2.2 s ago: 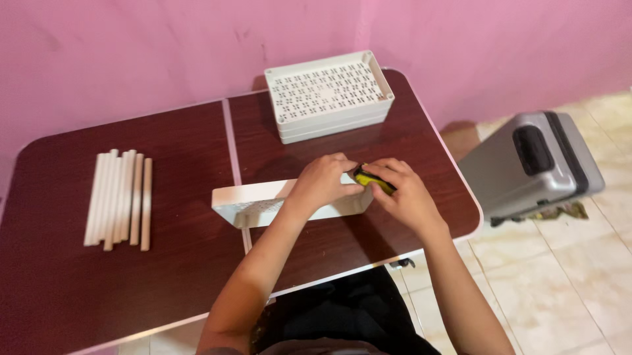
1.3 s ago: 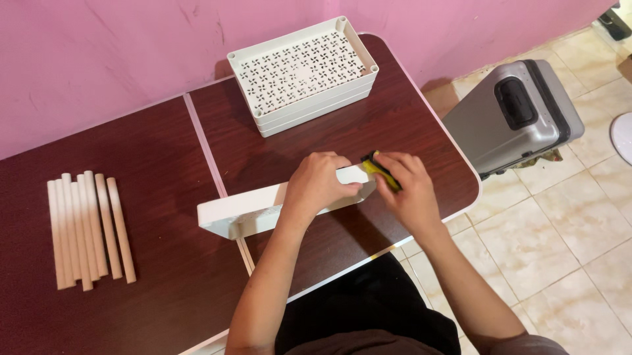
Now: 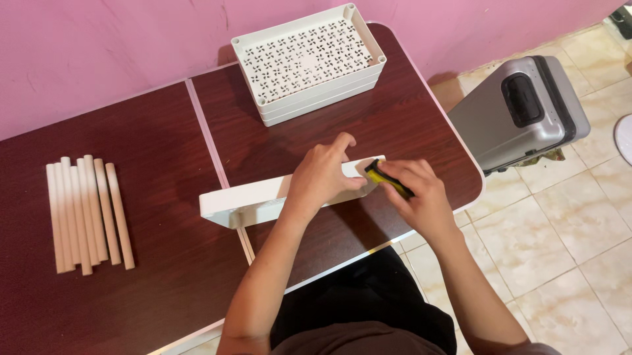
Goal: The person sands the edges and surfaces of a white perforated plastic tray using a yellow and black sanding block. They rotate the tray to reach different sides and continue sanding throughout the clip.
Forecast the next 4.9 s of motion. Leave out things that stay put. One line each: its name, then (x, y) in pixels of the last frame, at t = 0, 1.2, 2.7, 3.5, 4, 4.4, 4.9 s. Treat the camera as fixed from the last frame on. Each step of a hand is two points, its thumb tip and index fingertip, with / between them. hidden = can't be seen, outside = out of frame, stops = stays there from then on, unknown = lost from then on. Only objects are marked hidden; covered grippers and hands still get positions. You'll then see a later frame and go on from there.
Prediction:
yellow and black sanding block: (389, 179) (403, 171) (401, 171) (381, 168) (391, 167) (401, 169) (375, 167)
left hand: (362, 182)/(353, 144) (365, 184)/(347, 117) (372, 183)/(357, 126) stops
right hand: (385, 186)/(382, 165) (402, 179)/(395, 161) (397, 177)/(394, 153) (380, 178)/(370, 163) (389, 180)/(376, 164) (399, 182)/(385, 163) (371, 181)/(358, 167)

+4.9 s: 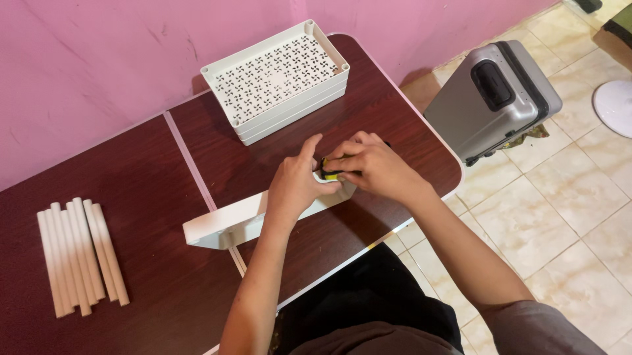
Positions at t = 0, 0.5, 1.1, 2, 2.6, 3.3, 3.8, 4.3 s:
yellow and black sanding block: (344, 169) (357, 170) (343, 174) (355, 174) (350, 178) (349, 186) (298, 198) (374, 171)
left hand: (338, 185)/(319, 135) (338, 191)/(324, 136) (324, 205)/(310, 161) (280, 220)/(265, 196) (282, 220)/(258, 185) (280, 222)/(260, 204) (281, 221)/(257, 203) (284, 220)/(263, 202)
right hand: (342, 182)/(326, 171) (357, 183)/(339, 175) (346, 186)/(328, 178) (359, 184)/(340, 177) (352, 189)/(332, 180) (353, 196)/(333, 190) (300, 209)/(282, 200) (375, 179)/(359, 161)

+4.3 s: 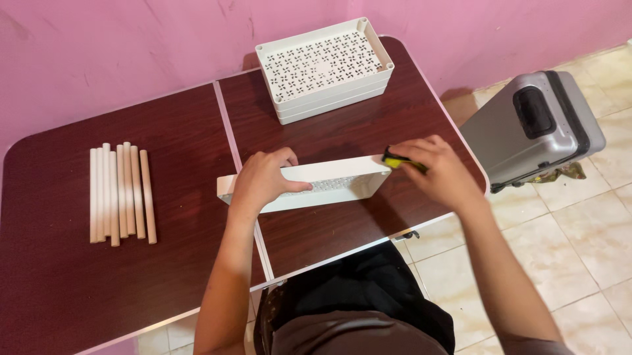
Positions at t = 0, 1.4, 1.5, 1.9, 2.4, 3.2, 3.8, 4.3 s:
yellow and black sanding block: (403, 160) (388, 165) (371, 167) (357, 172) (313, 174) (295, 175) (422, 192) (432, 198)
left hand: (310, 189)/(294, 170) (312, 187)/(296, 166) (314, 185)/(297, 164) (311, 189)/(294, 167) (308, 187)/(289, 166) (298, 186)/(288, 163) (308, 197)/(297, 160) (396, 177)/(388, 161)
right hand: (403, 168)/(391, 148) (387, 173)/(384, 154) (371, 175)/(365, 155) (358, 175)/(350, 158) (320, 184)/(310, 166) (304, 186)/(291, 171) (414, 185)/(416, 167) (425, 193)/(428, 173)

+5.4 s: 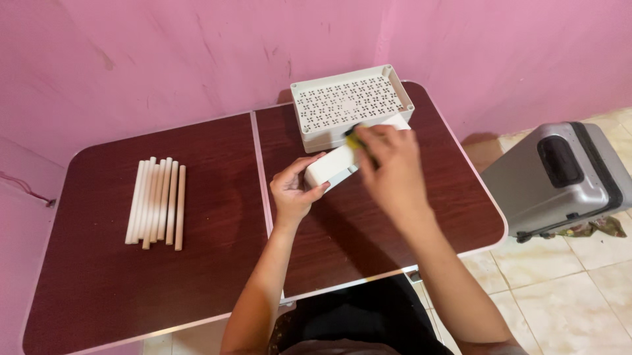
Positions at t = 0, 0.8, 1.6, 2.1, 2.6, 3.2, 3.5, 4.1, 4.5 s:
white perforated plastic tray: (348, 163) (329, 163) (334, 161) (343, 161) (337, 157) (345, 157) (337, 159) (335, 163) (342, 161)
yellow and black sanding block: (361, 144) (342, 137) (352, 135) (302, 133) (379, 129) (311, 139) (293, 140) (366, 130) (310, 144)
left hand: (328, 183)/(316, 158) (300, 163)/(293, 144) (296, 157)/(290, 137) (303, 153)/(296, 145) (303, 150)/(297, 132) (296, 140)/(298, 134) (310, 149)/(288, 125) (307, 149)/(291, 126) (308, 151)/(292, 130)
right hand: (359, 153)/(358, 128) (343, 150)/(329, 135) (359, 149)/(340, 136) (289, 150)/(274, 139) (380, 140)/(369, 120) (278, 144)/(274, 137) (285, 160)/(275, 149) (358, 139)/(355, 121) (306, 159)/(288, 146)

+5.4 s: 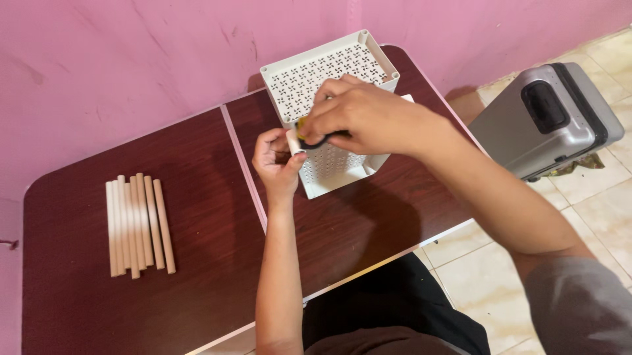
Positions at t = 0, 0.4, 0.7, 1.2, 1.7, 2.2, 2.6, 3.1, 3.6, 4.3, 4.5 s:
yellow and black sanding block: (320, 133) (324, 129) (330, 123) (337, 113) (352, 119) (377, 110) (305, 135) (421, 115) (408, 105) (335, 132) (356, 112)
left hand: (305, 152)/(285, 132) (306, 153)/(290, 133) (301, 151)/(288, 134) (298, 147)/(288, 133) (300, 144)/(291, 129) (307, 145)/(294, 133) (305, 141)/(294, 139) stops
right hand: (329, 149)/(313, 145) (325, 149)/(311, 146) (323, 144)/(313, 139) (314, 131)/(299, 128) (338, 134)/(322, 122) (358, 118)/(357, 106) (299, 158)/(286, 150) (413, 112)/(403, 94) (400, 105)/(395, 85) (349, 150)/(325, 124) (361, 129)/(345, 103)

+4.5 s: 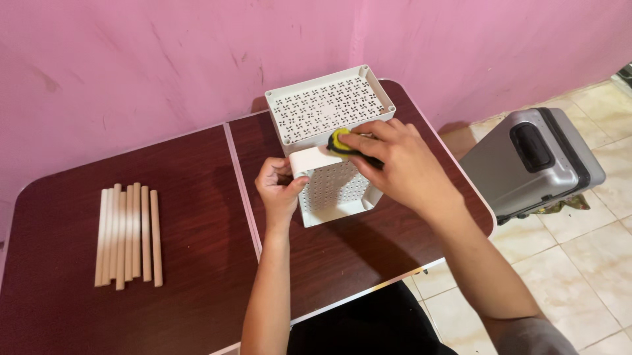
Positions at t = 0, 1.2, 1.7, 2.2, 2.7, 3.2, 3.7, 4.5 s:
white perforated plastic tray: (343, 180) (344, 177) (349, 176) (370, 186) (363, 176) (362, 180) (358, 175) (360, 172)
yellow and black sanding block: (351, 147) (351, 142) (407, 135) (447, 157) (419, 177) (434, 149) (420, 148) (440, 155)
left hand: (307, 176)/(292, 167) (304, 172)/(290, 166) (305, 168)/(293, 160) (367, 155)/(354, 124) (419, 150)/(411, 130) (416, 162)/(407, 98) (412, 163)/(406, 92) (415, 162)/(411, 101)
right hand: (355, 163)/(341, 139) (350, 157)/(345, 138) (403, 142)/(402, 119) (444, 138)/(439, 122) (417, 155)/(415, 140) (437, 167)/(423, 145) (424, 167)/(412, 145) (440, 174)/(428, 146)

